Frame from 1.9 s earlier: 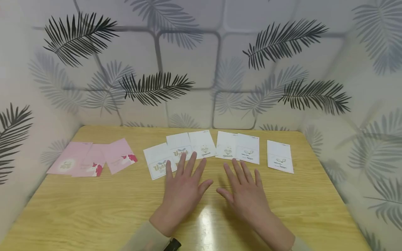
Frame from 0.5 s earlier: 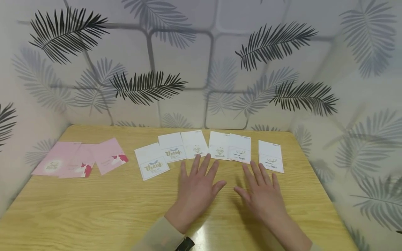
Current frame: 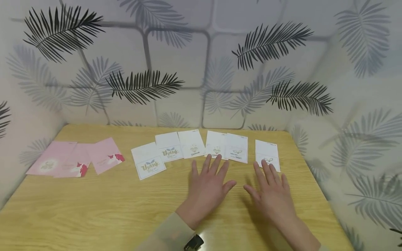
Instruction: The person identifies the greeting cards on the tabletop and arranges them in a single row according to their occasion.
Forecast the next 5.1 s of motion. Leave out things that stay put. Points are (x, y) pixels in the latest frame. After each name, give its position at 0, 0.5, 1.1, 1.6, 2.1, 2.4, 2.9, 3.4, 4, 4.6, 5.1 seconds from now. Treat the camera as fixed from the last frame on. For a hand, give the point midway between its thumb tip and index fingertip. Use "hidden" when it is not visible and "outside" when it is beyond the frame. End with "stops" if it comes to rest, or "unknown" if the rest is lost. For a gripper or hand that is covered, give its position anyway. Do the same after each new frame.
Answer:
left hand: (231, 167) (241, 167) (252, 162) (257, 159) stops
right hand: (248, 171) (260, 169) (272, 164) (281, 163) (280, 163) (278, 162) stops

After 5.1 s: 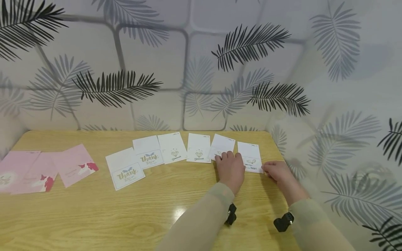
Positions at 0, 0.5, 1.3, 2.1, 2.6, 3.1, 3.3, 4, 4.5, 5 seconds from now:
white greeting card with small heart design: (250, 157) (250, 157) (250, 156) (259, 156) (268, 158) (272, 160) stops
left hand: (239, 159) (239, 160) (239, 160) (251, 165) (259, 171) (263, 174) (263, 176) (265, 177) stops
right hand: (259, 164) (260, 166) (259, 163) (268, 164) (277, 167) (278, 167) stops

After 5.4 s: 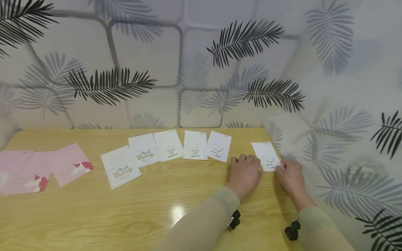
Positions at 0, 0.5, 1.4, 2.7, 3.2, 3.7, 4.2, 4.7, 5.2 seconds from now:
left hand: (256, 164) (236, 151) (211, 144) (208, 149) stops
right hand: (275, 161) (261, 153) (239, 149) (227, 150) stops

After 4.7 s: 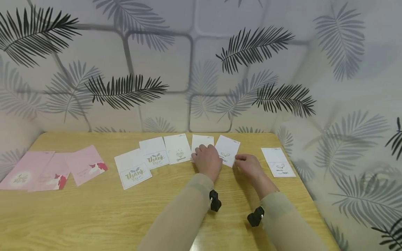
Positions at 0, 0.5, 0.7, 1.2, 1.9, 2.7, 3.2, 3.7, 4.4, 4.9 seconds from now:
white greeting card with small heart design: (227, 151) (228, 150) (227, 150) (227, 151) (226, 150) (229, 146) (228, 150) (231, 150) (241, 153) (250, 158)
white greeting card with gold emblem: (202, 142) (205, 143) (205, 142) (204, 144) (204, 150) stops
left hand: (217, 154) (214, 152) (215, 152) (216, 154) (216, 151) (218, 148) (220, 154) (225, 158) (235, 163) (243, 166)
right hand: (234, 156) (233, 157) (234, 156) (234, 156) (234, 157) (235, 153) (237, 153) (242, 152) (251, 157) (260, 160)

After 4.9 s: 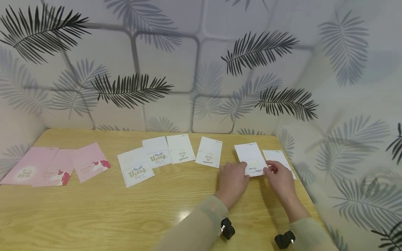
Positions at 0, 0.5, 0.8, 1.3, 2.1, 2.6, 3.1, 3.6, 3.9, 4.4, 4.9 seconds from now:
left hand: (245, 167) (248, 170) (249, 172) (249, 172) (249, 173) (249, 173) (249, 173) (250, 173) (249, 168) (234, 156) (213, 152)
right hand: (261, 162) (265, 166) (267, 168) (266, 168) (266, 169) (266, 170) (266, 170) (266, 169) (265, 166) (252, 162) (239, 158)

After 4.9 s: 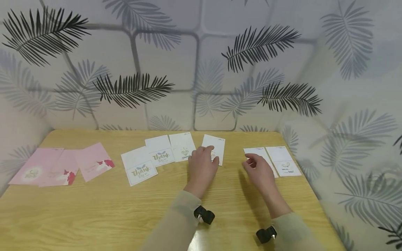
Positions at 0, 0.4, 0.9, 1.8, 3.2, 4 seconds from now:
left hand: (216, 150) (206, 149) (202, 149) (203, 153) (204, 154) (203, 151)
right hand: (242, 156) (232, 154) (229, 155) (224, 157) stops

